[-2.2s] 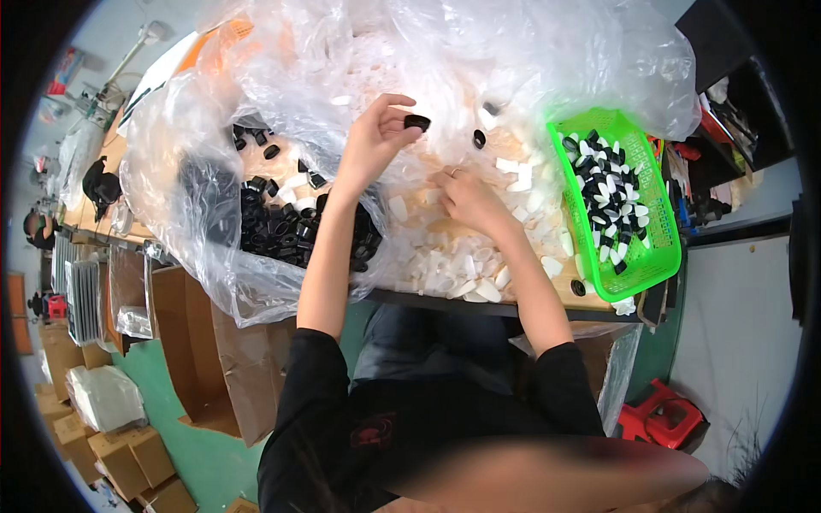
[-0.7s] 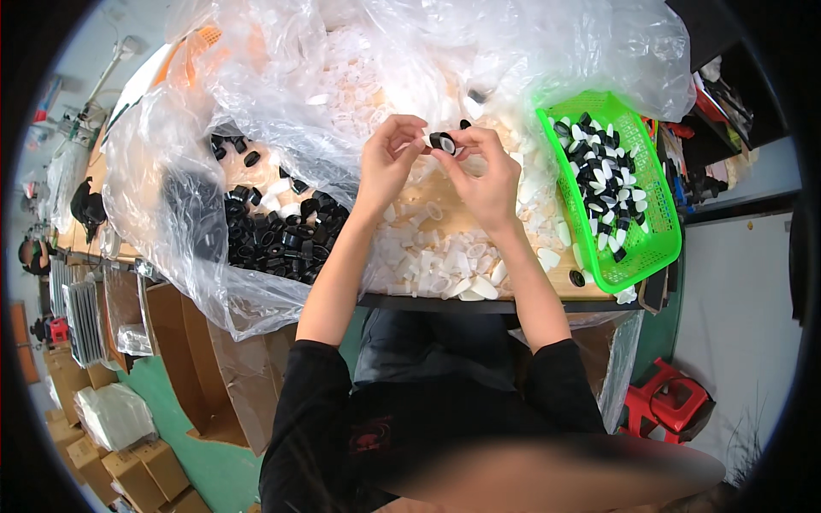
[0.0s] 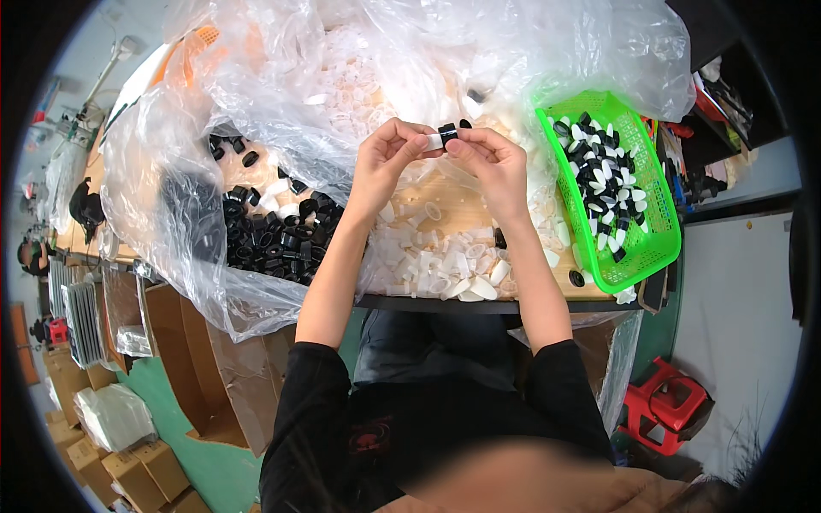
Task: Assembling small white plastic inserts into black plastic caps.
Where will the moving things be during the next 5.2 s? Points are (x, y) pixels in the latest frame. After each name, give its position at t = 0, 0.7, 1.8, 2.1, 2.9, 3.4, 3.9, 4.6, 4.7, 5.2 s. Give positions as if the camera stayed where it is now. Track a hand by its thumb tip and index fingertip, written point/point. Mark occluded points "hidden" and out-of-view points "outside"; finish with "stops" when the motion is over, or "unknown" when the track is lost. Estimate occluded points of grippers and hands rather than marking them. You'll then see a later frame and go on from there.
black oval plastic cap: (448, 133) (448, 134) (430, 132) (439, 142) (408, 122) (409, 126) (416, 129) (439, 142) stops
white plastic insert: (434, 141) (431, 142) (431, 133) (441, 143) (408, 122) (409, 126) (416, 130) hidden hidden hidden
left hand: (422, 135)/(425, 141) (432, 145)/(427, 150) (423, 140)/(427, 120) (436, 154)/(441, 134) (408, 132)/(401, 113) (408, 138)/(405, 122) (411, 140)/(411, 120) (433, 145)/(438, 135) (436, 146)/(441, 137) (427, 147)/(427, 135)
right hand: (451, 147)/(452, 133) (451, 147)/(450, 137) (475, 151)/(481, 141) (465, 152)/(464, 145) (435, 209)/(440, 199) (441, 185)/(434, 183) (431, 172)/(420, 159) (444, 146)/(446, 139) (444, 146)/(446, 137) (456, 141)/(456, 131)

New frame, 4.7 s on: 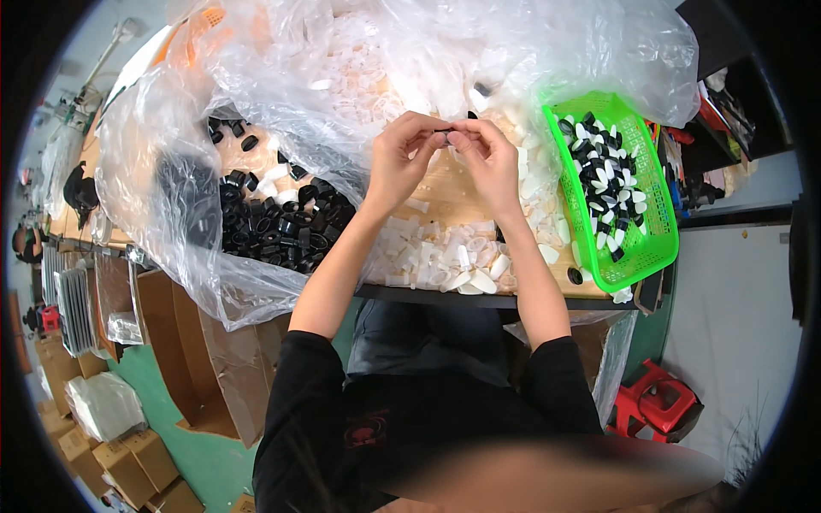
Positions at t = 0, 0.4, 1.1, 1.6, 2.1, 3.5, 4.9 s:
black oval plastic cap: hidden hidden (301, 130) (419, 112) (430, 118) (450, 126) (448, 125)
white plastic insert: hidden hidden hidden hidden (497, 106) (437, 126) (434, 131)
left hand: (442, 137)/(448, 128) (433, 137)/(433, 125) (313, 132)/(301, 128) (414, 115)/(421, 96) (423, 120)/(435, 105) (436, 129)/(438, 124) (437, 129)/(441, 130)
right hand: (450, 137)/(452, 129) (462, 133)/(462, 123) (532, 125)/(530, 116) (482, 122)/(473, 116) (492, 111)/(491, 100) (448, 139)/(462, 125) (454, 132)/(454, 125)

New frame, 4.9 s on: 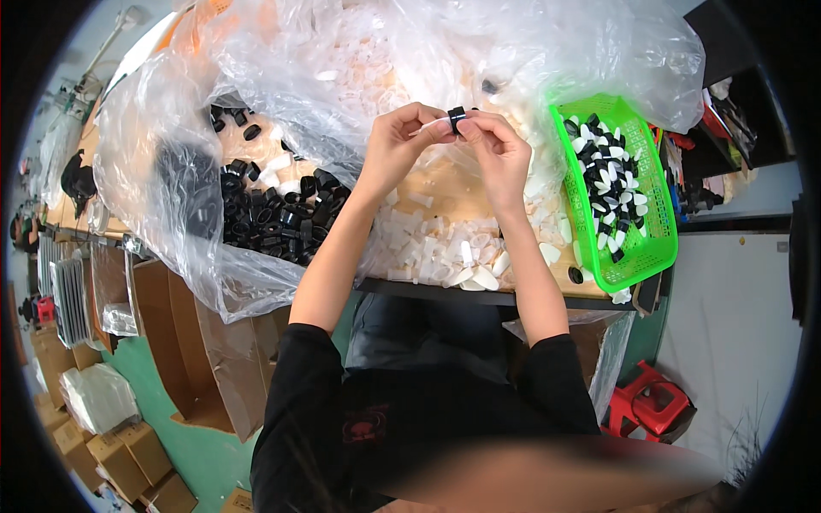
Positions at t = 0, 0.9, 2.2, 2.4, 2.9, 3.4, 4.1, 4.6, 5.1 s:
black oval plastic cap: (457, 121) (440, 111) (437, 109) (435, 105) (439, 112) (435, 111) (430, 104) (438, 113) (439, 115)
white plastic insert: (443, 126) (440, 112) (437, 109) (435, 105) (440, 114) (435, 111) (429, 105) (436, 113) hidden
black oval plastic cap: (477, 116) (477, 116) (477, 116) (474, 118) (457, 109) (479, 107) (453, 154) (437, 185) (437, 185)
left hand: (446, 124)/(449, 126) (431, 119)/(441, 101) (432, 121)/(438, 100) (431, 114)/(436, 92) (430, 121)/(442, 104) (431, 119)/(436, 100) (419, 106)/(423, 94) (431, 114)/(438, 102) (433, 113)/(443, 110)
right hand: (463, 127)/(462, 121) (471, 137)/(465, 127) (502, 116)/(497, 108) (489, 117)/(486, 110) (471, 126)/(467, 114) (488, 126)/(486, 113) (432, 202)/(429, 201) (470, 244)/(461, 224) (441, 128)/(442, 124)

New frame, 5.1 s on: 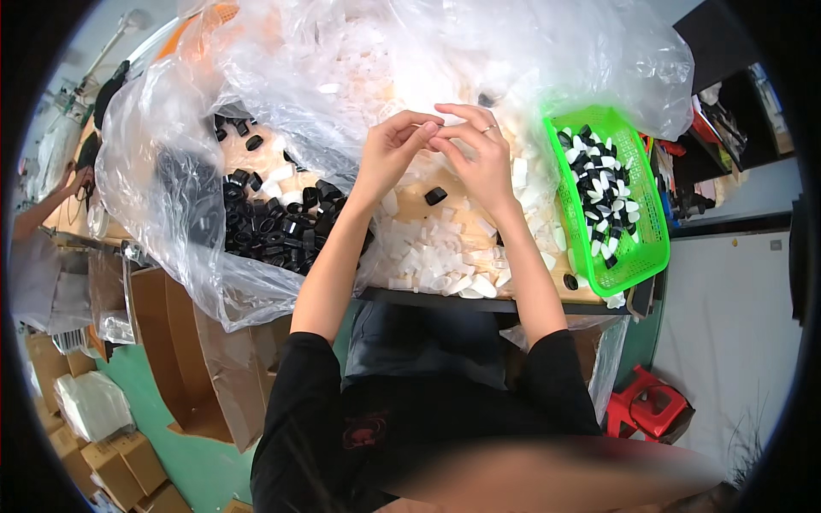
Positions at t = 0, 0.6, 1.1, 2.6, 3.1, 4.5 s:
black oval plastic cap: hidden hidden hidden (411, 117) (415, 126) (451, 139)
white plastic insert: hidden hidden hidden (473, 122) (449, 135) (428, 131)
left hand: (432, 125)/(441, 122) (436, 134)/(438, 128) (282, 153)/(278, 156) (407, 130)/(403, 98) (404, 114)/(415, 102) (422, 132)/(425, 115)
right hand: (439, 140)/(440, 136) (445, 137)/(444, 128) (597, 133)/(600, 124) (480, 128)/(477, 117) (458, 140)/(464, 134) (442, 149)/(473, 130)

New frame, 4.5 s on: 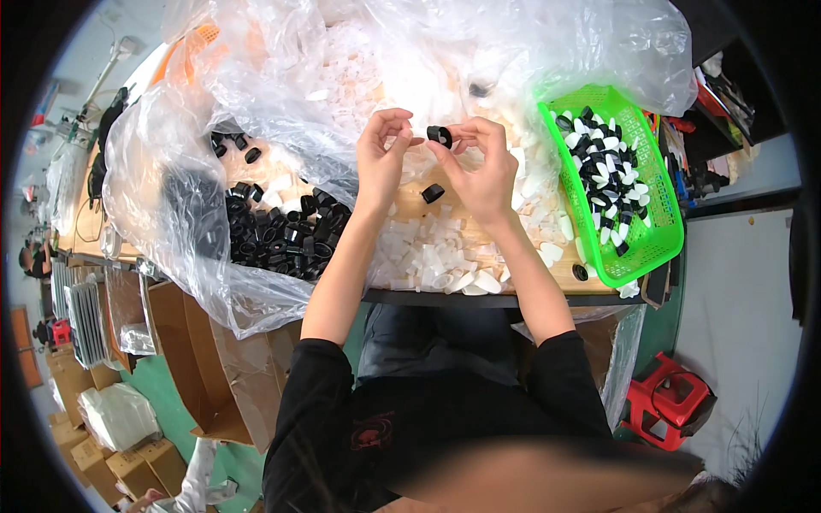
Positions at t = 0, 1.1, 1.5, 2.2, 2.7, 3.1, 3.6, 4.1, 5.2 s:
white plastic insert: (418, 130) (431, 139) (435, 142) (452, 124) (443, 128) (445, 131) (448, 128) (425, 134) (427, 139)
left hand: (412, 131)/(414, 113) (423, 137)/(429, 134) (429, 140)/(436, 134) (421, 129)/(428, 111) (425, 137)/(433, 120) (427, 138)/(435, 119) (421, 135)/(425, 112) (430, 137)/(431, 135) (434, 139)/(437, 135)
right hand: (431, 147)/(460, 124) (443, 145)/(451, 128) (451, 141)/(453, 133) (457, 134)/(465, 126) (450, 136)/(458, 130) (448, 140)/(456, 132) (440, 145)/(451, 128) (444, 142)/(444, 131) (452, 138)/(444, 133)

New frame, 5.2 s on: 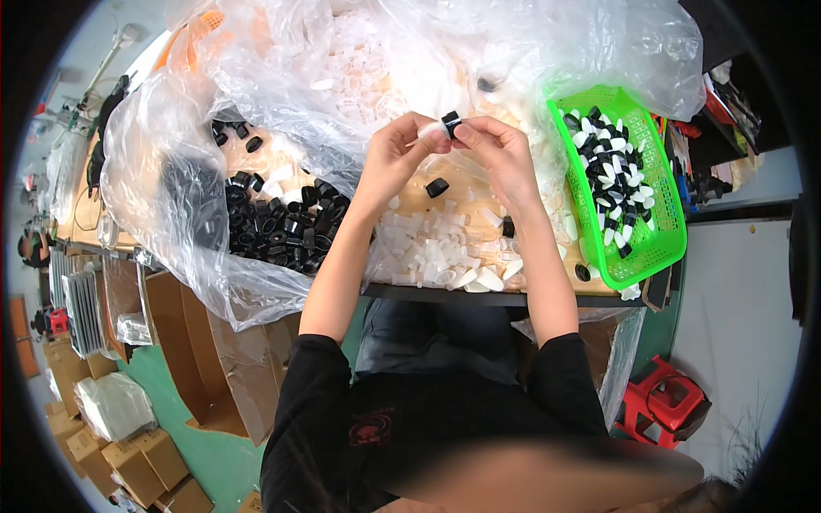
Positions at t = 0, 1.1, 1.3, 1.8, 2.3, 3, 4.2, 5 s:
black oval plastic cap: (452, 124) (446, 131) (445, 130) (445, 132) (410, 106) (416, 104) (421, 114) (435, 118)
white plastic insert: (434, 132) (446, 131) (445, 131) (445, 133) (409, 105) (416, 102) (421, 114) (435, 118)
left hand: (441, 132)/(444, 129) (446, 146)/(441, 120) (447, 147)/(441, 122) (449, 145)/(443, 121) (419, 115)/(401, 101) (424, 115)/(408, 101) (422, 128)/(410, 104) (438, 131)/(433, 110)
right hand: (459, 132)/(451, 127) (489, 126)/(488, 114) (470, 133)/(467, 123) (463, 141)/(454, 134) outside outside (570, 246)/(558, 243) (496, 182)/(496, 174)

